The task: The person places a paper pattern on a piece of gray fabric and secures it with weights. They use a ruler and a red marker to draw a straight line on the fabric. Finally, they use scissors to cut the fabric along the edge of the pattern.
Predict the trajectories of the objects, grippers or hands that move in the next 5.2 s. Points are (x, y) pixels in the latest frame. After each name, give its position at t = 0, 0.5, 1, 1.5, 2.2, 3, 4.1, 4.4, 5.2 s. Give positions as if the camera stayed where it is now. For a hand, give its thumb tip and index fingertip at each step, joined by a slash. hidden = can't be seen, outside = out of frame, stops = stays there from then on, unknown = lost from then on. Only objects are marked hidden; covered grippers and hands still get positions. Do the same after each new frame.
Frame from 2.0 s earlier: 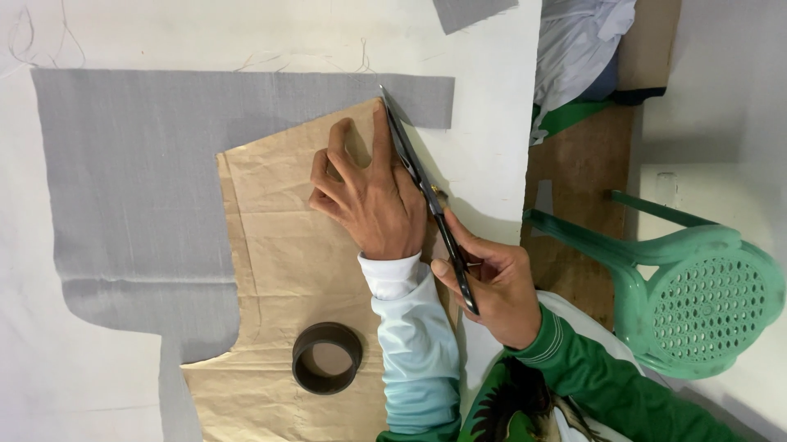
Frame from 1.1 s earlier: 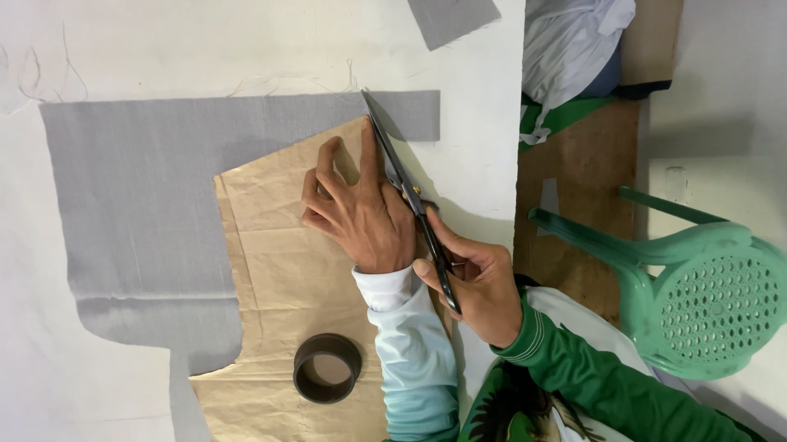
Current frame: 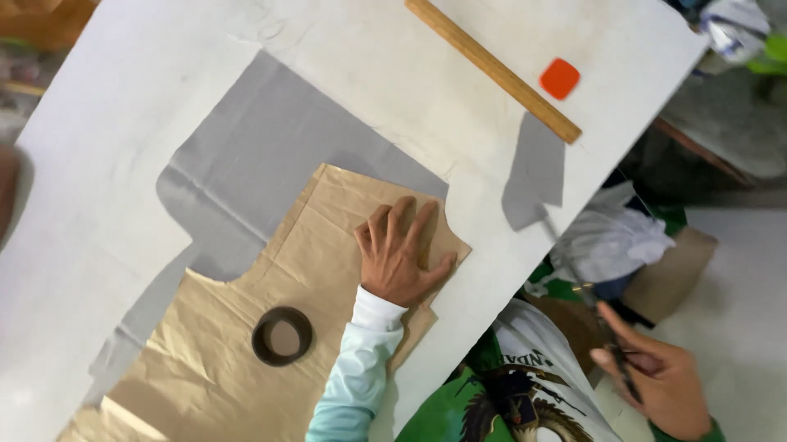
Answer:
black tailor's scissors: (592, 301) (577, 220) (546, 205) (537, 207) (531, 208) (513, 206) (485, 198) (477, 194) (459, 191)
left hand: (456, 256)/(435, 206) (428, 213)/(431, 214) (433, 217)/(388, 198) (434, 218)/(389, 194) (432, 216)/(383, 194) (397, 202)/(359, 180) (399, 202)/(343, 175) (396, 201)/(341, 174) (399, 202)/(329, 169)
right hand: (597, 353)/(601, 300) (647, 238)/(596, 216) (598, 230)/(561, 200) (585, 237)/(549, 201) (577, 242)/(544, 203) (561, 241)/(528, 200) (530, 231)/(502, 193) (525, 228)/(493, 193) (500, 227)/(477, 187)

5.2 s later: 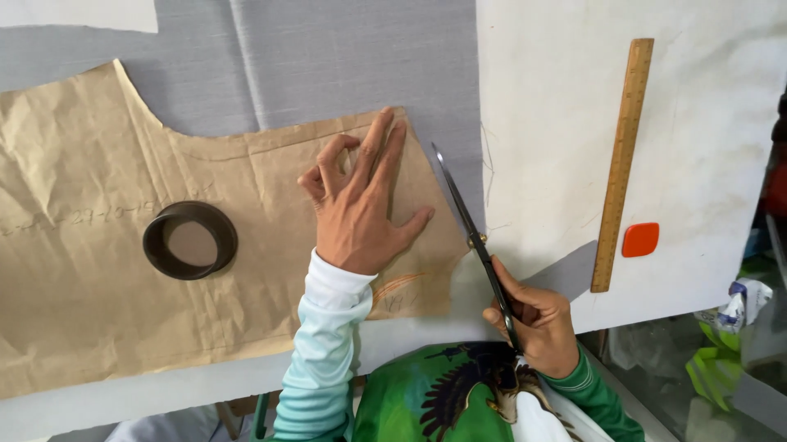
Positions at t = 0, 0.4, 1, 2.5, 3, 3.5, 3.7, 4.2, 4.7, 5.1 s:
black tailor's scissors: (480, 248) (473, 232) (470, 220) (524, 161) (567, 84) (557, 81) (555, 78) (567, 66) (554, 68) (547, 72)
left hand: (427, 214)/(402, 126) (427, 212)/(402, 125) (424, 212)/(400, 123) (395, 180)/(387, 128) (398, 176)/(392, 124) (397, 172)/(393, 127) (394, 173)/(389, 124) (377, 167)/(365, 134) (380, 162)/(359, 120) (387, 161)/(366, 120)
right hand: (485, 313)/(497, 259) (480, 300)/(490, 244) (479, 289)/(487, 234) (590, 214)/(556, 168) (645, 105)/(584, 66) (636, 98)/(576, 62) (635, 96)/(573, 60) (650, 83)/(587, 52) (635, 87)/(576, 55) (628, 89)/(569, 58)

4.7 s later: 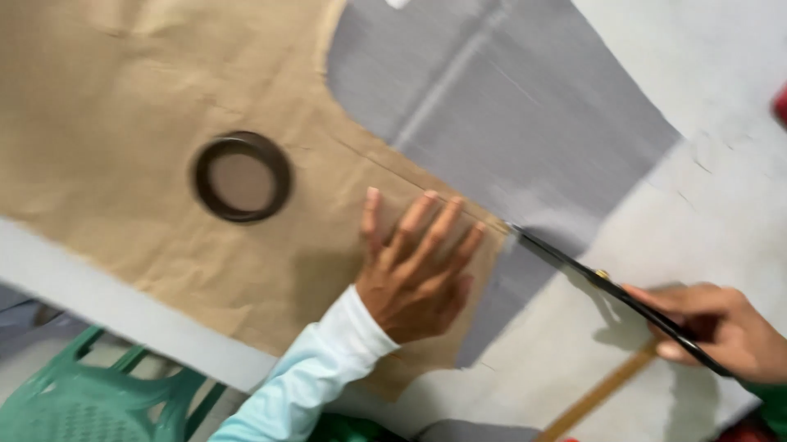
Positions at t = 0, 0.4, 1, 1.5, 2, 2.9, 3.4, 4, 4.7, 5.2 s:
black tailor's scissors: (609, 286) (605, 288) (608, 289) (608, 287) (610, 288) (614, 288) (609, 291) (598, 286) (576, 276) (572, 273)
left hand: (468, 275)/(481, 229) (469, 274)/(484, 233) (473, 276)/(484, 233) (470, 278)/(483, 233) (465, 277)/(481, 232) (465, 276)/(480, 232) (466, 277)/(479, 233) (464, 279)/(477, 234) (464, 281)/(464, 239) (452, 271)/(457, 239)
right hand: (656, 355)/(630, 292) (655, 356)/(629, 294) (656, 356)/(632, 295) (657, 357)/(633, 293) (660, 356)/(634, 290) (665, 357)/(639, 294) (657, 360)/(631, 293) (642, 356)/(619, 289) (620, 346)/(597, 278) (617, 342)/(597, 276)

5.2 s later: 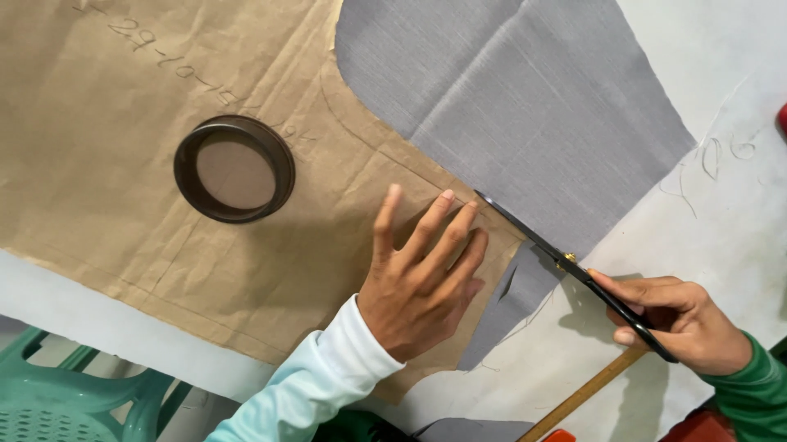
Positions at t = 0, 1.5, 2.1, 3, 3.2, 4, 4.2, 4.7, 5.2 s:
black tailor's scissors: (573, 268) (552, 258) (544, 250) (521, 236) (522, 236) (535, 257) (517, 240) (506, 236) (497, 231)
left hand: (469, 271)/(479, 238) (440, 222)/(434, 196) (428, 215)/(428, 201) (389, 196)/(416, 206) (387, 200)/(411, 205) (349, 167)/(334, 107) (348, 168)/(333, 108) (340, 169)/(330, 104) (341, 168)/(327, 101)
right hand: (615, 337)/(598, 272) (594, 333)/(581, 268) (586, 326)/(574, 258) (558, 314)/(546, 246) (559, 311)/(549, 244) (579, 331)/(560, 257) (558, 314)/(544, 245) (536, 316)/(531, 245) (522, 311)/(519, 237)

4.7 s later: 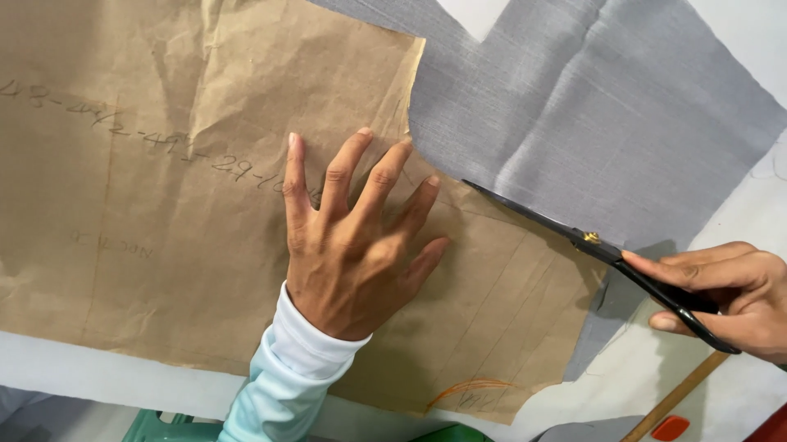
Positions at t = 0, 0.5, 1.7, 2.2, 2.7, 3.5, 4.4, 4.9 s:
black tailor's scissors: (596, 246) (588, 243) (556, 244) (539, 252) (519, 263) (493, 272) (457, 279) (449, 273)
left hand: (439, 232)/(432, 187) (439, 231)/(431, 186) (424, 214)/(408, 190) (430, 208)/(414, 187) (364, 177)/(396, 156) (394, 158)/(413, 78) (396, 157)/(416, 70) (395, 153)/(415, 60)
right hand: (649, 323)/(628, 252) (635, 321)/(616, 248) (589, 320)/(581, 256) (571, 322)/(563, 268) (544, 331)/(540, 278) (497, 334)/(511, 299) (449, 348)/(466, 304) (427, 332)/(454, 300)

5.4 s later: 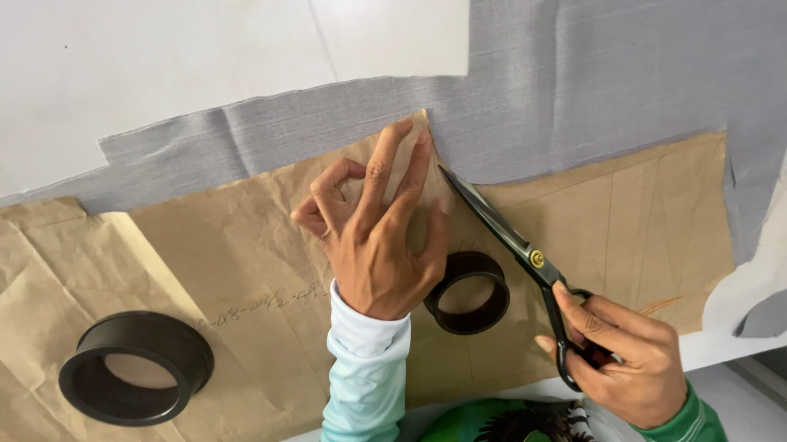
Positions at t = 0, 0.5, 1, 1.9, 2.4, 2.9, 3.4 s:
black tailor's scissors: (542, 265) (527, 273) (515, 272) (504, 271) (502, 261) (492, 260) (485, 263)
left hand: (426, 199)/(432, 146) (418, 179)/(428, 147) (425, 178)/(427, 134) (425, 180)/(434, 139) (429, 177)/(433, 140) (431, 173)/(432, 142) (435, 167)/(435, 133)
right hand: (545, 333)/(559, 284) (524, 348)/(544, 295) (509, 347)/(528, 296) (487, 345)/(517, 293) (486, 334)/(514, 282) (473, 333)/(504, 279) (471, 344)/(505, 283)

